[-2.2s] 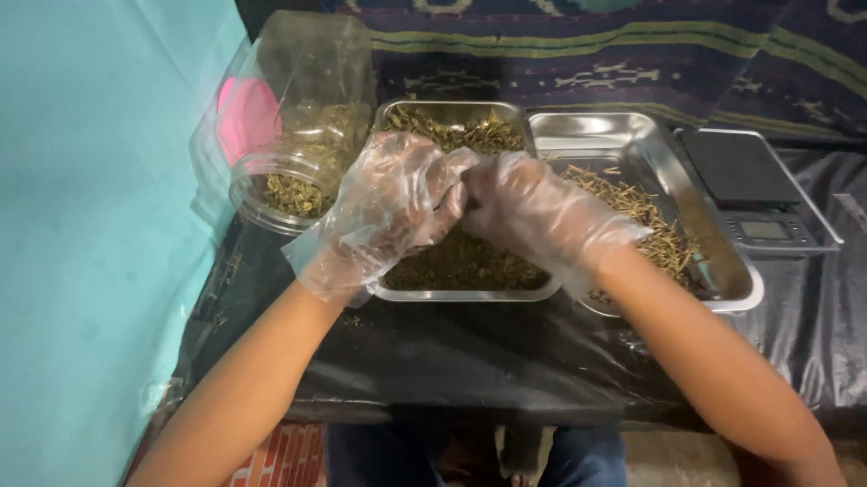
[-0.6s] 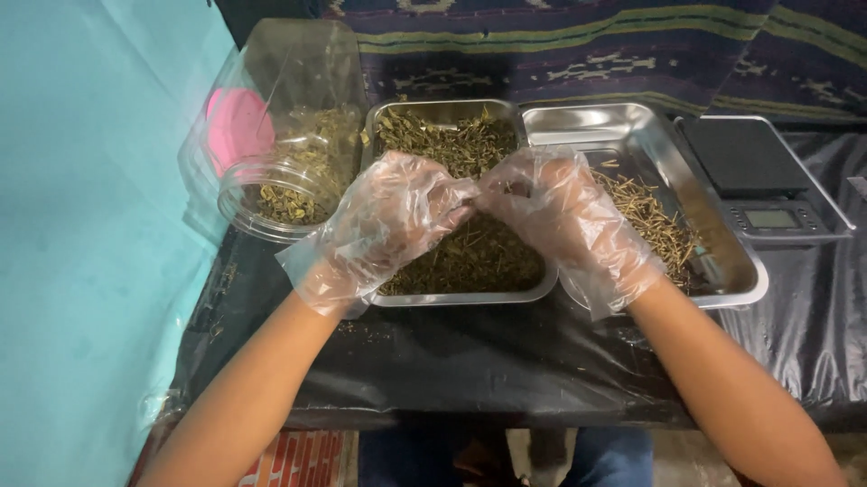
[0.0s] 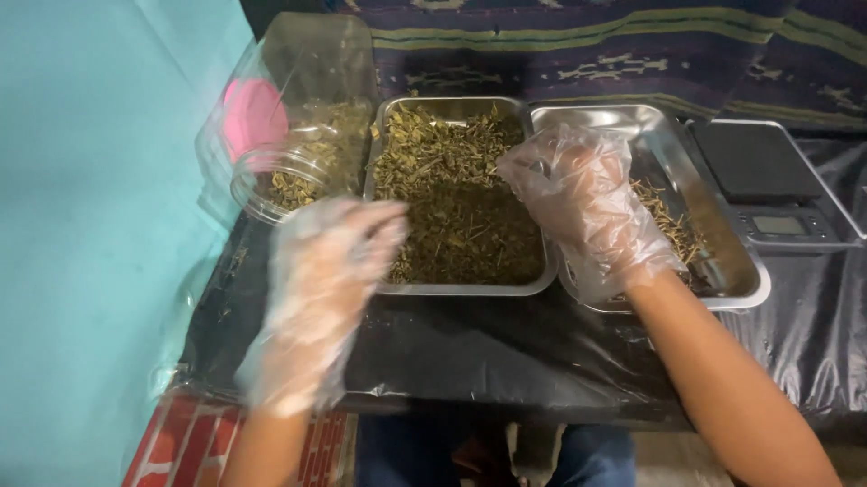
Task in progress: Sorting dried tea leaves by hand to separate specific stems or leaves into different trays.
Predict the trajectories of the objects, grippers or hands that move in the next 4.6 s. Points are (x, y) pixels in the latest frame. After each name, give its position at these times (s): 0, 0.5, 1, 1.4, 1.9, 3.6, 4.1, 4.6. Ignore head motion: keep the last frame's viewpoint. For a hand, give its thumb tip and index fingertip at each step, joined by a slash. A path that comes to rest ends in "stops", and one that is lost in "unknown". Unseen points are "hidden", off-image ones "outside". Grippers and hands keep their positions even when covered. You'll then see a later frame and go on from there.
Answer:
left hand: (396, 231)/(395, 210) (327, 211)/(311, 213) (324, 199)/(308, 202) (416, 227)/(402, 202) (365, 231)/(364, 220) (407, 177)/(412, 155) (394, 147)/(429, 145) (409, 153)/(424, 141)
right hand: (500, 163)/(509, 169) (489, 184)/(501, 180) (464, 195)/(463, 191) (463, 198)/(467, 201) (481, 174)/(490, 184) (472, 192)/(418, 191) (499, 159)/(492, 154) (469, 221)/(464, 198)

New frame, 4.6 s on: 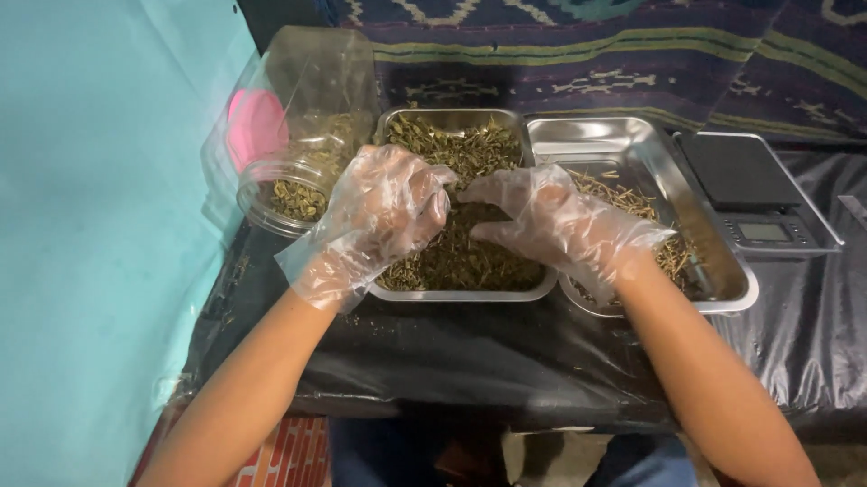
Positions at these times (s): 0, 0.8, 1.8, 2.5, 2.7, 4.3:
left hand: (418, 162)/(435, 151) (421, 176)/(426, 156) (410, 168)/(428, 166) (419, 175)/(426, 167) (420, 174)/(427, 165) (378, 144)/(366, 175)
right hand: (473, 228)/(467, 206) (420, 257)/(428, 242) (630, 167)/(651, 197) (474, 204)/(476, 200) (474, 200)/(477, 196) (470, 256)/(469, 239)

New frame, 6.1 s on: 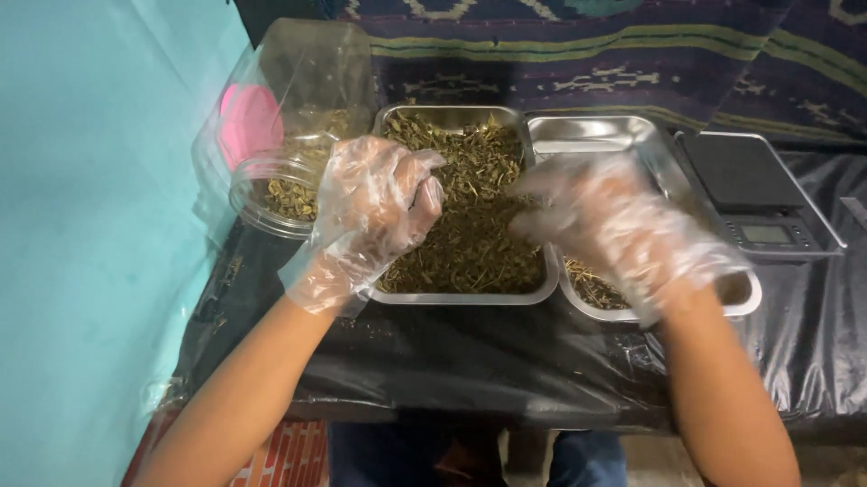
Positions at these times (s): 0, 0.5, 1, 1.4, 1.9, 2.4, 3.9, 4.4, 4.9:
left hand: (429, 176)/(435, 169) (436, 186)/(431, 177) (436, 188)/(441, 174) (442, 186)/(445, 178) (364, 142)/(357, 173) (438, 184)/(434, 169) (435, 178)/(442, 166) (437, 175)/(441, 164) (446, 187)/(435, 201)
right hand: (523, 225)/(508, 191) (463, 215)/(456, 187) (502, 216)/(456, 208) (469, 231)/(467, 222) (517, 179)/(529, 179) (601, 150)/(598, 149) (628, 141)/(624, 154) (491, 206)/(490, 209) (492, 175)/(479, 178)

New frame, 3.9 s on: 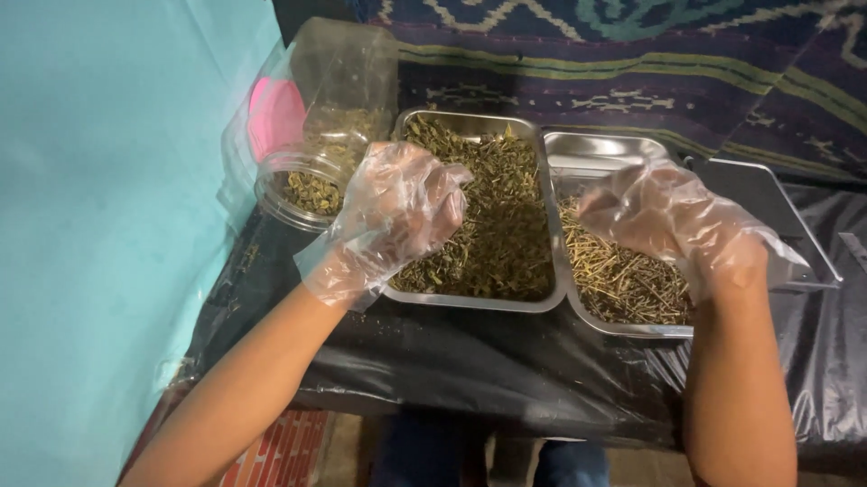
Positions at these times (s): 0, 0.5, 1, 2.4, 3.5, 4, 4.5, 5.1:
left hand: (456, 188)/(463, 176) (458, 184)/(462, 174) (465, 196)/(453, 209) (456, 191)/(449, 195) (460, 178)/(453, 188) (468, 187)/(465, 179) (461, 192)/(452, 198) (459, 183)/(461, 187)
right hand: (644, 166)/(639, 179) (504, 217)/(503, 221) (510, 189)/(495, 190) (497, 195)/(499, 185) (545, 204)/(550, 193) (529, 254)/(523, 233) (508, 232)/(507, 231) (500, 240)/(499, 236)

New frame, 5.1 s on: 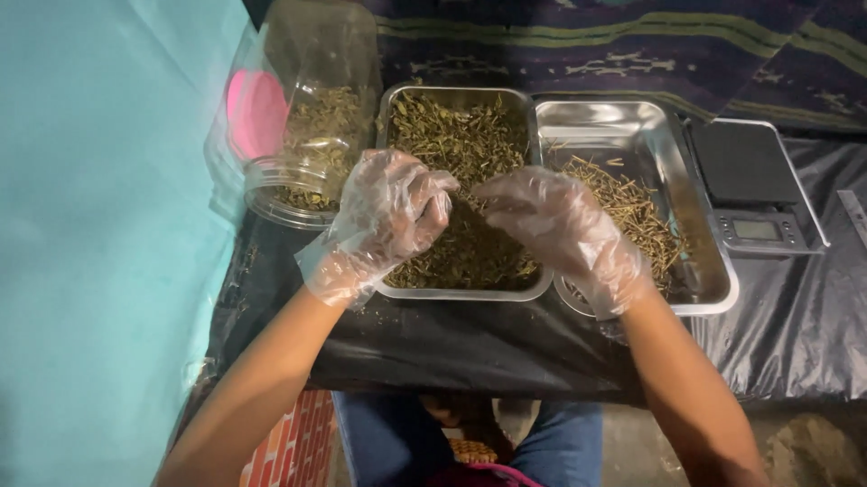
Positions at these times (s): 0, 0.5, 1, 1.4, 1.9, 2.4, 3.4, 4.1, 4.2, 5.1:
left hand: (437, 191)/(440, 192) (437, 195)/(440, 198) (438, 198)/(441, 201) (438, 196)/(442, 198) (389, 160)/(381, 182) (445, 202)/(449, 198) (396, 166)/(390, 181) (451, 196)/(444, 204) stops
right hand: (482, 237)/(483, 231) (474, 243)/(480, 225) (494, 225)/(490, 226) (490, 228)/(505, 239) (518, 228)/(510, 233) (501, 246)/(495, 237) (568, 200)/(573, 200) (520, 211)/(518, 212) (532, 200)/(525, 201) (526, 207)/(522, 204)

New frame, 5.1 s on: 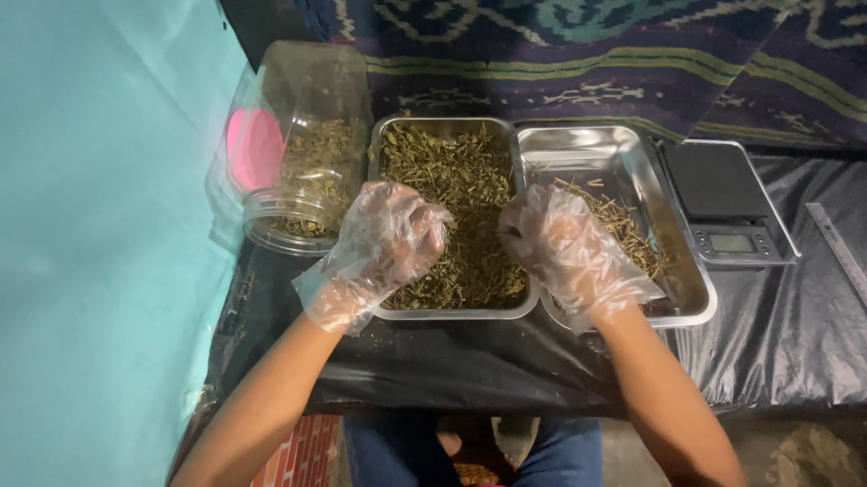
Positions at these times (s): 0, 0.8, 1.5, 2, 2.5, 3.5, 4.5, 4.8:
left hand: (436, 221)/(433, 228) (433, 221)/(427, 233) (438, 224)/(430, 232) (430, 221)/(430, 213) (418, 209)/(405, 211) (376, 188)/(376, 204) (441, 222)/(444, 223) (462, 241)/(462, 222)
right hand: (510, 230)/(506, 227) (524, 244)/(506, 243) (510, 214)/(513, 200) (483, 223)/(446, 220) (485, 220)/(482, 212) (478, 239)/(477, 234) (461, 240)/(466, 238) (476, 231)/(480, 232)

